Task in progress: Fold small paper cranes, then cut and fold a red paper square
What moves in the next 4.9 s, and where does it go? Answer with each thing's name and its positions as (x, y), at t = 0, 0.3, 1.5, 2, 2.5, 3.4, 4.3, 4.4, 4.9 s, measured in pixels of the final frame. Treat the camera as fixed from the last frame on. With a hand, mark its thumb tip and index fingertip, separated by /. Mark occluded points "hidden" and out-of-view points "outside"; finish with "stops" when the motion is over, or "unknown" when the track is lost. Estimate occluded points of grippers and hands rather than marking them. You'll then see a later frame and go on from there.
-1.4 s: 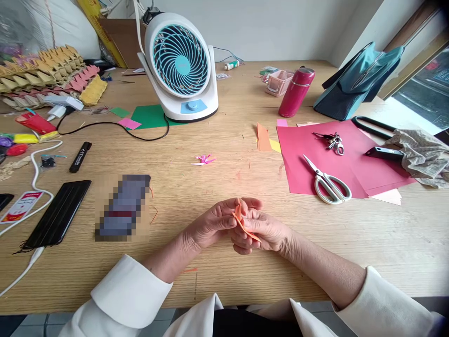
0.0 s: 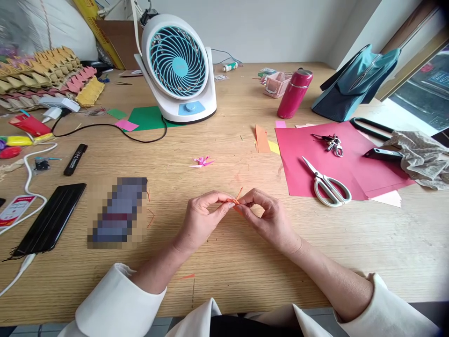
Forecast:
orange paper crane: (236, 202) (237, 207) (237, 216) (237, 218) (235, 220) (231, 218) (233, 210) stops
left hand: (232, 204)/(236, 204) (233, 205)/(237, 202) (241, 206)/(238, 207) (243, 209)/(239, 210) (242, 210)/(241, 214) (240, 207)/(238, 211) (238, 210)/(239, 212) stops
right hand: (239, 207)/(239, 211) (238, 206)/(242, 213) (242, 200)/(239, 197) (240, 202)/(242, 203) (241, 209)/(241, 210) (244, 207)/(243, 210) (239, 207)/(243, 213) (239, 208)/(242, 213) (240, 215)/(244, 217)

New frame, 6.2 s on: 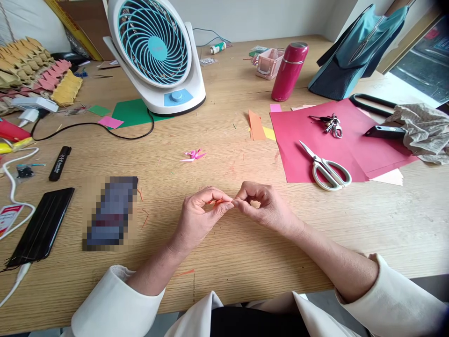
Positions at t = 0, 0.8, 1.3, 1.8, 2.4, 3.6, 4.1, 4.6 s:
orange paper crane: (224, 201) (223, 200) (224, 201) (215, 201) (223, 202) (230, 195) stops
left hand: (234, 203)/(231, 206) (231, 200)/(229, 204) (231, 201)/(230, 205) (226, 198)/(225, 203) (229, 200)/(227, 206) (233, 200)/(224, 180) (231, 198)/(225, 192) (233, 199)/(231, 200)
right hand: (232, 203)/(239, 209) (230, 202)/(236, 206) (232, 201)/(236, 207) (235, 193)/(238, 198) (237, 201)/(235, 205) (233, 196)/(237, 202) (233, 198)/(237, 200) (230, 200)/(238, 202)

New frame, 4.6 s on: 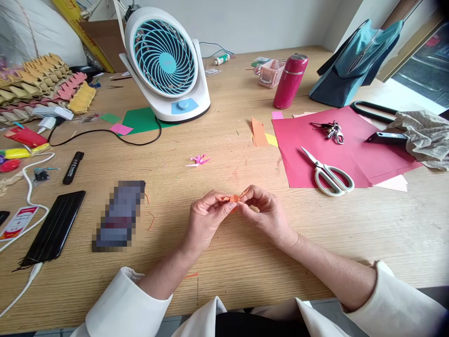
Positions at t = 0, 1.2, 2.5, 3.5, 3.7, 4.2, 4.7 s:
orange paper crane: (236, 199) (233, 200) (233, 200) (233, 203) (234, 202) (232, 209) (231, 208)
right hand: (234, 204)/(242, 206) (234, 200)/(238, 202) (235, 205)/(238, 209) (238, 199)/(242, 203) (239, 201)/(242, 204) (236, 205)/(237, 207) (232, 210)/(236, 213)

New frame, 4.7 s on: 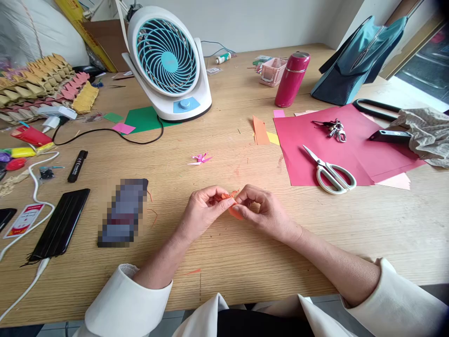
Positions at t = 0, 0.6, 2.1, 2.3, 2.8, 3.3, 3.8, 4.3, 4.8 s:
orange paper crane: (233, 205) (225, 194) (225, 193) (224, 192) (224, 195) stops
left hand: (234, 199)/(231, 202) (224, 188)/(218, 191) (224, 187)/(218, 193) (222, 186)/(216, 191) (226, 188)/(219, 191) (223, 188)/(219, 193) stops
right hand: (234, 208)/(238, 210) (236, 206)/(236, 209) (234, 204)/(232, 204) (235, 202)/(233, 202) (235, 205)/(234, 206) (232, 205)/(235, 207) (232, 203)/(234, 201) (230, 207)/(234, 201) (231, 205)/(235, 195)

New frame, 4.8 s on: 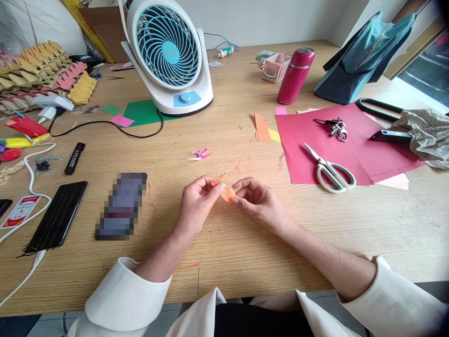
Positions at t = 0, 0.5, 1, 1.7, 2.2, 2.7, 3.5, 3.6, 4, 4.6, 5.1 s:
orange paper crane: (227, 191) (227, 191) (226, 190) (225, 193) (229, 199) (234, 196) (237, 191) (238, 191) (239, 191) stops
left hand: (225, 185)/(220, 189) (227, 185)/(220, 189) (226, 184)/(219, 188) (226, 185)/(219, 189) (230, 190)/(224, 192) (236, 193)/(228, 190) (237, 189)/(237, 190) (237, 189)/(236, 188) (235, 187)/(231, 191) stops
right hand: (231, 200)/(235, 191) (233, 199)/(239, 188) (229, 204)/(238, 207) (230, 204)/(238, 210) (239, 195)/(236, 193) (236, 197)/(237, 199) (240, 190)/(242, 191) (242, 189)/(242, 191) (238, 195)/(240, 195) (239, 196)/(236, 195) (240, 195)/(235, 193)

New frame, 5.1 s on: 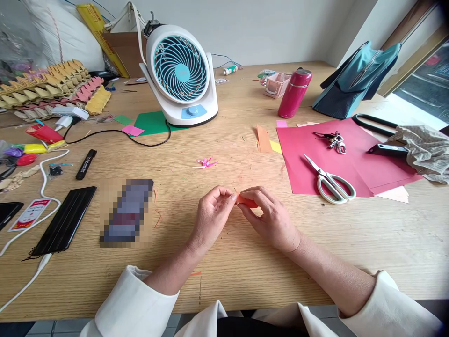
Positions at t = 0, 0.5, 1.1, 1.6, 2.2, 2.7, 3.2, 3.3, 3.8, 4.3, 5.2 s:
orange paper crane: (246, 200) (246, 200) (247, 200) (246, 198) (245, 199) (250, 196) (250, 197) (251, 196) (268, 179) (266, 182) (264, 172)
pink paper crane: (206, 163) (206, 163) (206, 163) (206, 163) (206, 163) (206, 162) (208, 158) (208, 159) (235, 190) (235, 194) (259, 183)
left hand: (239, 195)/(236, 200) (239, 196)/(236, 201) (238, 195)/(234, 201) (237, 201)/(240, 193) (236, 202)/(237, 198) (195, 163)/(209, 162) (204, 164)/(206, 168) (204, 162)/(206, 167) (237, 181)/(235, 186) (240, 184)/(245, 182) (262, 192)/(262, 181)
right hand: (243, 203)/(238, 201) (244, 203)/(238, 201) (243, 204)/(241, 201) (244, 203)/(244, 200) (243, 203)/(242, 201) (246, 199)/(246, 198) (244, 201)/(244, 200) (246, 199)/(247, 197) (261, 179)/(261, 179) (259, 181)/(260, 180) (262, 176)/(259, 190)

